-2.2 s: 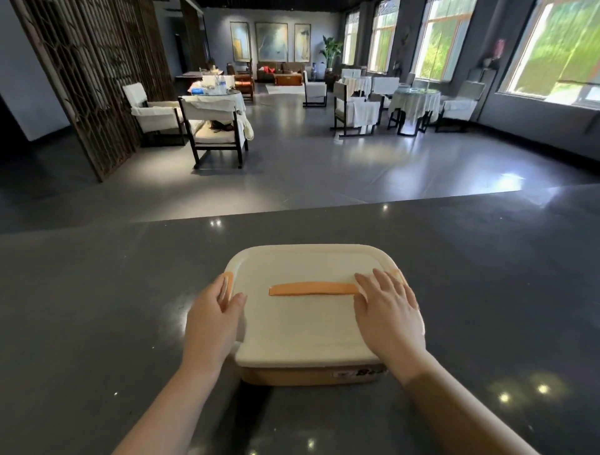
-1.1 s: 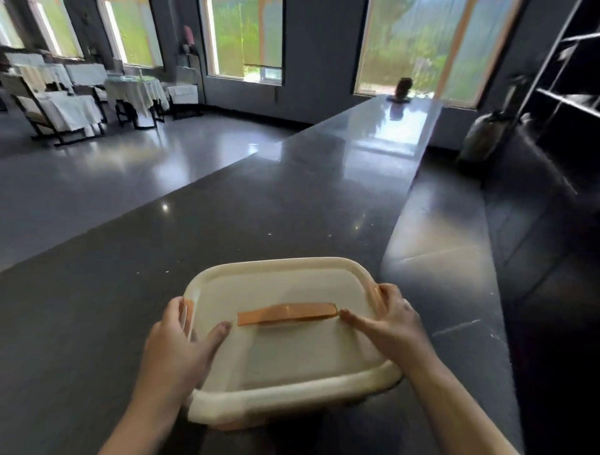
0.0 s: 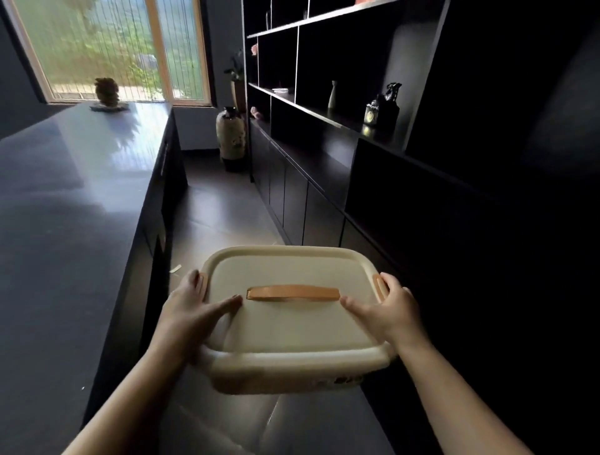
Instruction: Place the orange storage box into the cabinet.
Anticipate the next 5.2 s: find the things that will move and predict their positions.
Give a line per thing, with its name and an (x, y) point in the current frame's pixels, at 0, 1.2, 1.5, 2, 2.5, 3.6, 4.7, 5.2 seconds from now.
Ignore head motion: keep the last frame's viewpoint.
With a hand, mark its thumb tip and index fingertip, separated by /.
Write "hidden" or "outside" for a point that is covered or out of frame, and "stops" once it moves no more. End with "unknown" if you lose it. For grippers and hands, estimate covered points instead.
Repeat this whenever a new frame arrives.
orange storage box with cream lid: (293, 314) (243, 158) (246, 147) (265, 134) (283, 135) (293, 132) hidden hidden
left hand: (242, 300)/(207, 273) (225, 151)/(213, 144) (229, 139)/(220, 133) (253, 129)/(246, 123) (277, 129)/(277, 124) (287, 130)/(293, 127) (285, 178)/(294, 179) (323, 236)/(332, 241)
right hand: (340, 298)/(379, 273) (261, 152)/(275, 146) (262, 141)/(275, 138) (278, 131)/(289, 130) (291, 132)/(303, 134) (298, 133)/(303, 133) (261, 181)/(263, 185) (284, 227)/(280, 238)

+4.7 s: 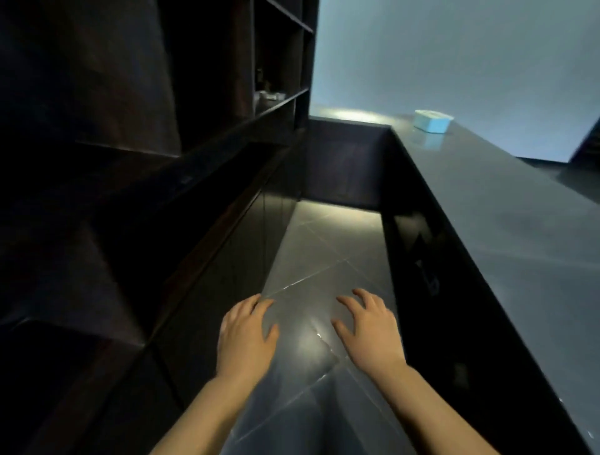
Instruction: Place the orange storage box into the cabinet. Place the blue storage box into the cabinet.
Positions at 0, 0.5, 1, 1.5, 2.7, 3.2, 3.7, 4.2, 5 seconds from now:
blue storage box with cream lid: (432, 121) (432, 121) (432, 121) (432, 121) (432, 121) (432, 121) (430, 121) (431, 125) (426, 133)
left hand: (275, 319)/(270, 293) (316, 211)/(317, 200) (340, 166)/(342, 160) (348, 142)/(349, 138) (383, 115)/(386, 112) (405, 110)/(408, 108) (419, 111)/(422, 110) (424, 114)/(429, 111) (431, 121)/(441, 120)
right hand: (334, 317)/(339, 292) (349, 216)/(358, 208) (367, 169)/(374, 164) (369, 144)/(374, 142) (398, 115)/(404, 114) (417, 113)/(423, 111) (434, 116)/(441, 117) (435, 117)/(444, 116) (423, 122)/(428, 122)

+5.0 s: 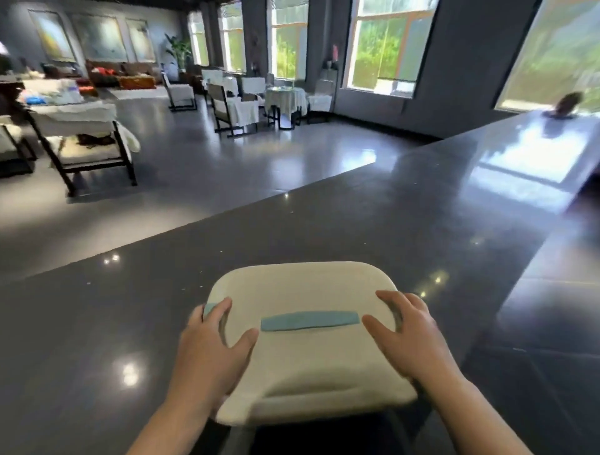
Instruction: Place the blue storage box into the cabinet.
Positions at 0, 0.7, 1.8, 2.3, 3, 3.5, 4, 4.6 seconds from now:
blue storage box with cream lid: (309, 338) outside outside outside outside outside outside outside
left hand: (255, 327)/(229, 294) outside/(580, 255) outside outside outside outside outside outside
right hand: (366, 317)/(375, 291) outside outside outside outside outside outside outside

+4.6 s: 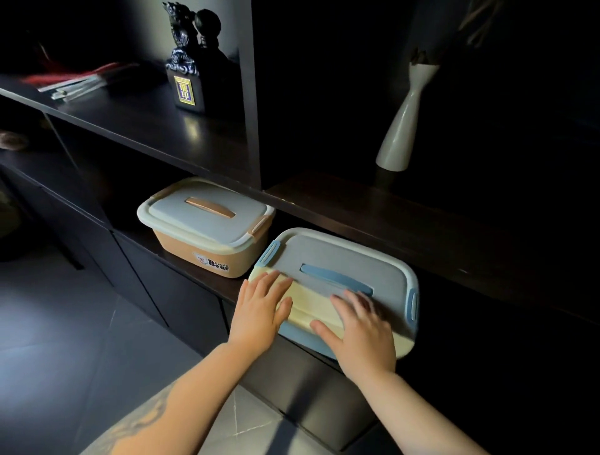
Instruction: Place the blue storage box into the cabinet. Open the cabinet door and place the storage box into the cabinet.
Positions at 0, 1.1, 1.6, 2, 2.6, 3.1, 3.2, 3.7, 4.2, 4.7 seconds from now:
blue storage box with cream lid: (335, 293) (325, 283) stops
dark wooden cabinet door: (305, 389) (336, 396) (323, 394) (319, 425) outside outside outside outside stops
dark wooden cabinet door: (178, 300) (178, 300) (178, 300) (178, 300) (178, 300) (178, 300) (178, 300) (178, 300) (172, 295) (154, 302)
left hand: (290, 295)/(289, 277) (203, 340)/(219, 322) (204, 339)/(214, 336) (163, 428)/(169, 438) outside outside outside (148, 386)/(167, 369) (192, 303)/(215, 290) (152, 342)/(167, 330)
right hand: (314, 322)/(330, 298) (224, 335)/(225, 297) (198, 339)/(213, 318) (150, 419)/(165, 421) outside outside outside (171, 385)/(178, 370) (220, 310)/(236, 308) (178, 340)/(170, 351)

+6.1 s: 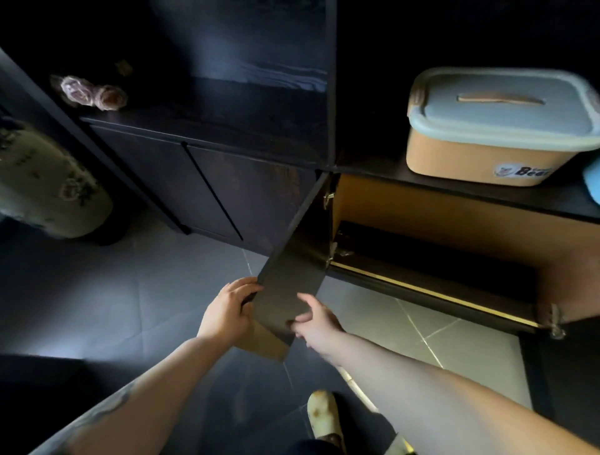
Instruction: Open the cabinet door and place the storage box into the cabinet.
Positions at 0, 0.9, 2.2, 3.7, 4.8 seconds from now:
orange storage box with cream lid: (502, 124) (496, 117) (421, 269) (400, 246) (588, 237)
blue storage box with cream lid: (592, 180) (592, 180) (592, 180) (592, 180) outside
dark wooden cabinet door: (292, 272) (273, 273) stops
left hand: (247, 304)/(263, 286) (439, 117)/(439, 102) (367, 276)/(359, 240) (396, 263)/(391, 249) outside
right hand: (290, 326)/(297, 294) (554, 125)/(566, 105) (475, 279)/(507, 261) (419, 270)/(428, 257) outside

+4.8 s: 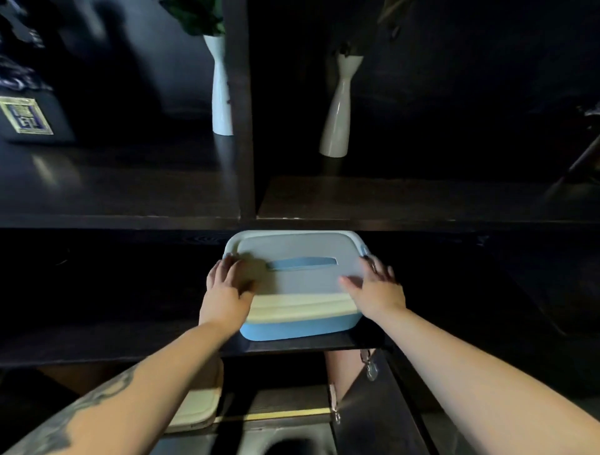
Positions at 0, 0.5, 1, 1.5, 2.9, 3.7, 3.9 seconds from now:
orange storage box with cream lid: (195, 399) (195, 399) (195, 399) (195, 399) (178, 400) (171, 401) (171, 401)
blue storage box with cream lid: (300, 282) (296, 296) (251, 395) (256, 444) (272, 388) (266, 385) (266, 385)
left hand: (248, 287)/(241, 258) (240, 303)/(225, 273) outside/(113, 401) outside/(181, 433) (215, 422)/(193, 418) (245, 447)/(243, 419) outside/(310, 444)
right hand: (343, 276)/(360, 257) (340, 297)/(377, 276) (294, 425)/(341, 385) (287, 448)/(304, 420) (262, 424)/(253, 405) (283, 441)/(281, 406) outside/(352, 421)

